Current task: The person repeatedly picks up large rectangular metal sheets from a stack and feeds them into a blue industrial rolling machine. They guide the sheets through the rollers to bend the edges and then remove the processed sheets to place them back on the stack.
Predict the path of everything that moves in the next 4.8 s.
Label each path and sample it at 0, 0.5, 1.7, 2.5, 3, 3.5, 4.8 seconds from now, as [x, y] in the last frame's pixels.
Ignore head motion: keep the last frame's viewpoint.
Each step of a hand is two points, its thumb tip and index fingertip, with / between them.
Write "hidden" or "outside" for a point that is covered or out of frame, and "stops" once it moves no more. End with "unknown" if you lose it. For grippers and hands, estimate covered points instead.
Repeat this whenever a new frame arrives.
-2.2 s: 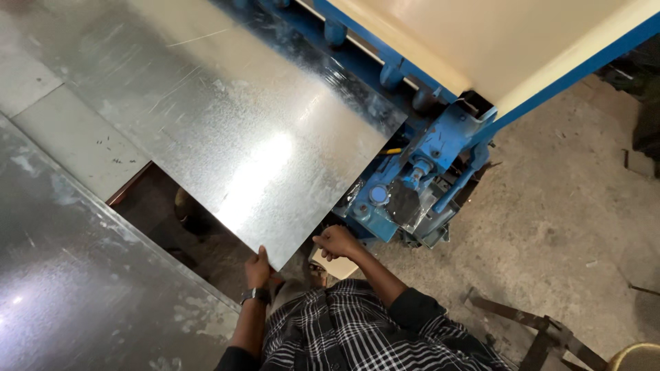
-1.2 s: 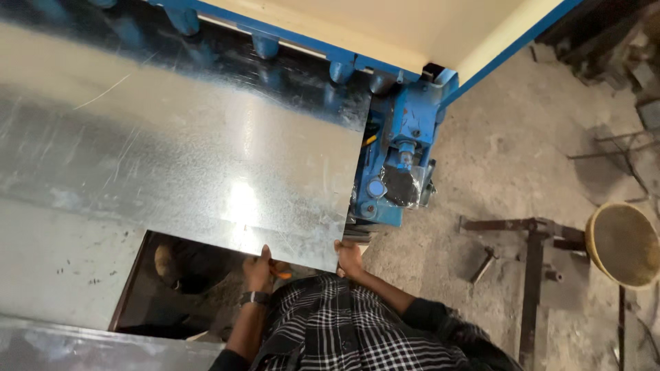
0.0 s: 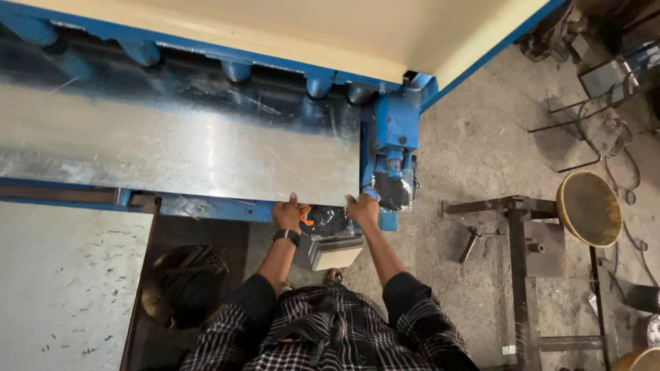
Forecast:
galvanized metal sheet: [180, 134] [172, 130] [182, 126] [183, 129] [169, 132] [166, 122] [193, 134]
left hand: [293, 192]/[295, 202] [306, 197]/[294, 203] [295, 159]/[273, 135] [300, 235]/[302, 230] [290, 237]/[287, 234] [302, 221]/[299, 214] [291, 185]/[285, 162]
right hand: [346, 196]/[356, 209] [353, 192]/[360, 201] [357, 194]/[364, 201] [355, 197]/[359, 202] [352, 194]/[359, 201] [354, 193]/[361, 198] [337, 193]/[354, 173]

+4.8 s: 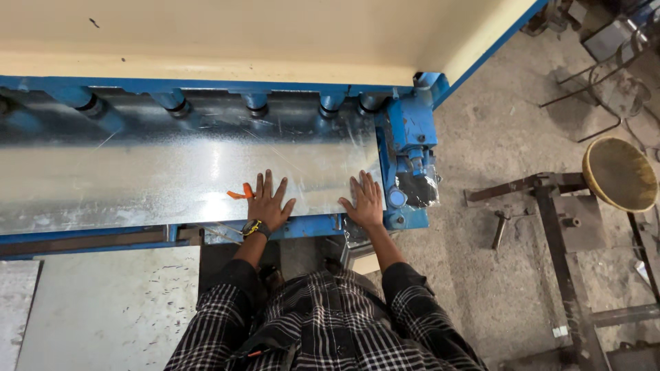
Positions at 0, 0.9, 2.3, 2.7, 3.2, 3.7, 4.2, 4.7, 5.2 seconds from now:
galvanized metal sheet: [191, 165] [185, 169] [189, 125] [189, 129] [196, 118] [214, 121] [213, 123] [211, 122] [200, 117]
left hand: [292, 199]/[284, 178] [291, 213]/[277, 184] [259, 156]/[251, 150] [308, 155]/[302, 143] [307, 143]/[302, 131] stops
right hand: [339, 200]/[353, 178] [362, 216]/[367, 187] [349, 156]/[347, 155] [336, 153]/[333, 151] [331, 143]/[328, 145] [328, 140]/[324, 143] stops

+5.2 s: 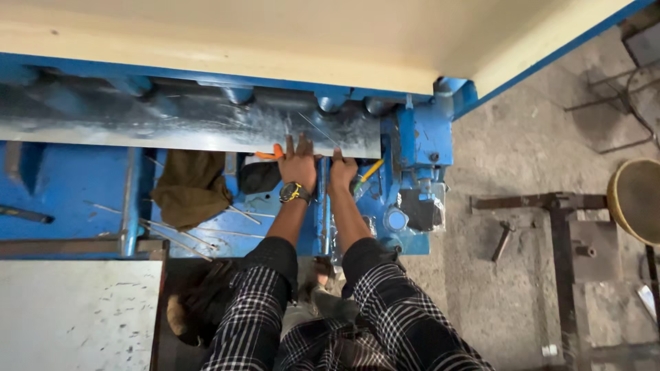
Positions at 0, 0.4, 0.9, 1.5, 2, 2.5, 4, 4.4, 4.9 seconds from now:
galvanized metal sheet: [191, 118] [157, 118] [131, 122] [120, 127] [117, 116] [139, 138] outside outside outside
left hand: [317, 156]/[309, 140] [299, 224]/[291, 215] [239, 308]/[232, 302] [222, 315]/[216, 305] [216, 339]/[207, 331] outside outside outside outside
right hand: [336, 147]/[333, 150] [333, 143]/[334, 147] [330, 143]/[331, 147] [351, 149]/[356, 150] [374, 149]/[369, 142] [356, 137]/[349, 137] outside outside outside

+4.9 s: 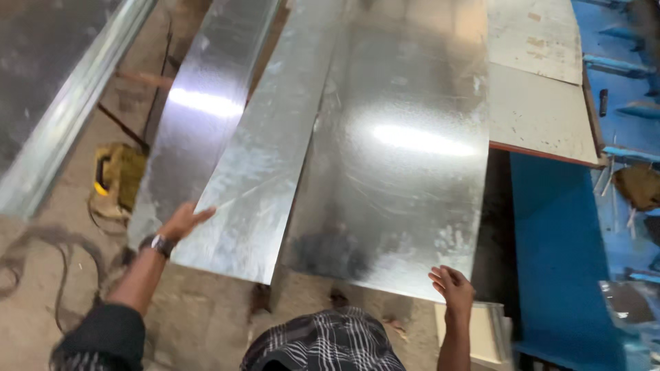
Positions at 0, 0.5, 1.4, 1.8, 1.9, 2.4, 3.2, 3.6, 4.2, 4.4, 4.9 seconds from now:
galvanized metal sheet: [273, 144] [255, 115] [278, 178] [278, 178] [278, 178] [278, 178] [278, 178] hidden hidden hidden hidden
galvanized metal sheet: [397, 144] [397, 144] [468, 189] [488, 182] [487, 182] [459, 178] [467, 127] [559, 150] [654, 202] [658, 180] [629, 142]
left hand: [215, 209]/[215, 212] [199, 189]/[200, 190] [401, 271]/[384, 276] [373, 246]/[361, 268] [356, 234]/[345, 256] [312, 212]/[313, 219] [364, 206]/[366, 209] [428, 241]/[431, 258] [471, 274]/[468, 294] [493, 269]/[488, 288] [545, 267]/[538, 290]
right hand: [444, 271]/[441, 268] [390, 272]/[390, 269] [464, 283]/[461, 287] [520, 283]/[505, 281] [525, 277]/[510, 270] [490, 265]/[478, 270] [589, 233]/[585, 249] outside [599, 340]/[587, 334] [580, 342]/[565, 338] [580, 332]/[563, 329]

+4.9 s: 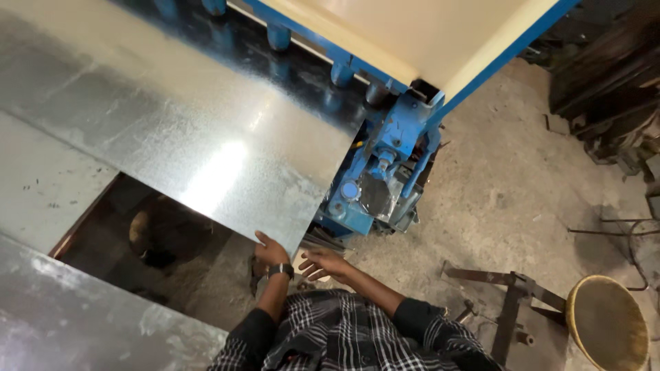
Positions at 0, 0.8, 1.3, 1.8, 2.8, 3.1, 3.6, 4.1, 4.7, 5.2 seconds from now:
galvanized metal sheet: [180, 118] [182, 103] [199, 87] [204, 61] [218, 65] [202, 60] [197, 63] [200, 70] [203, 76] [206, 84]
left hand: [258, 228]/[271, 244] [262, 228]/[261, 224] [280, 196]/[285, 198] [293, 173]/[294, 181] [292, 167]/[291, 145] [287, 161]/[287, 137] [249, 145]/[269, 114] [253, 147]/[267, 120] [254, 148]/[268, 122] [265, 127]/[265, 101]
right hand: [308, 251]/[303, 255] [299, 232]/[298, 235] [304, 207]/[303, 209] [322, 168]/[322, 178] [311, 168]/[312, 175] [319, 164]/[326, 163] [336, 154]/[355, 162] [349, 163]/[351, 168] [353, 165]/[353, 170] [354, 167]/[354, 173]

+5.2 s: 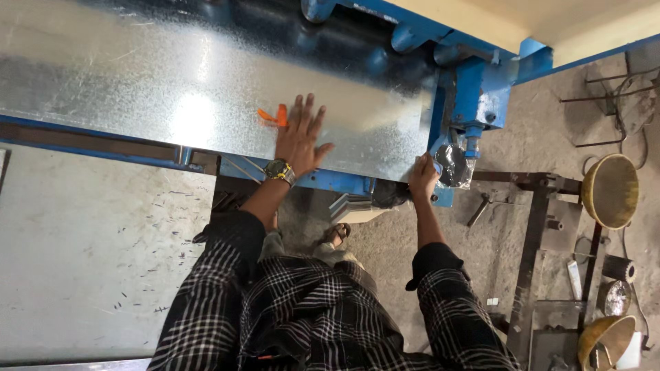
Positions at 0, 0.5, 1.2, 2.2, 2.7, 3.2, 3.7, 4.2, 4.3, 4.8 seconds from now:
galvanized metal sheet: [217, 88] [228, 93] [239, 98] [241, 93] [237, 89] [210, 66] [201, 67] [196, 64] stops
left hand: [333, 146]/[322, 109] [333, 163]/[320, 126] [335, 179]/[325, 141] [338, 146]/[326, 114] [344, 138]/[330, 106] [316, 221]/[311, 200] [306, 174]/[296, 154] [288, 185]/[284, 168] [285, 185]/[282, 168] [281, 186]/[277, 170]

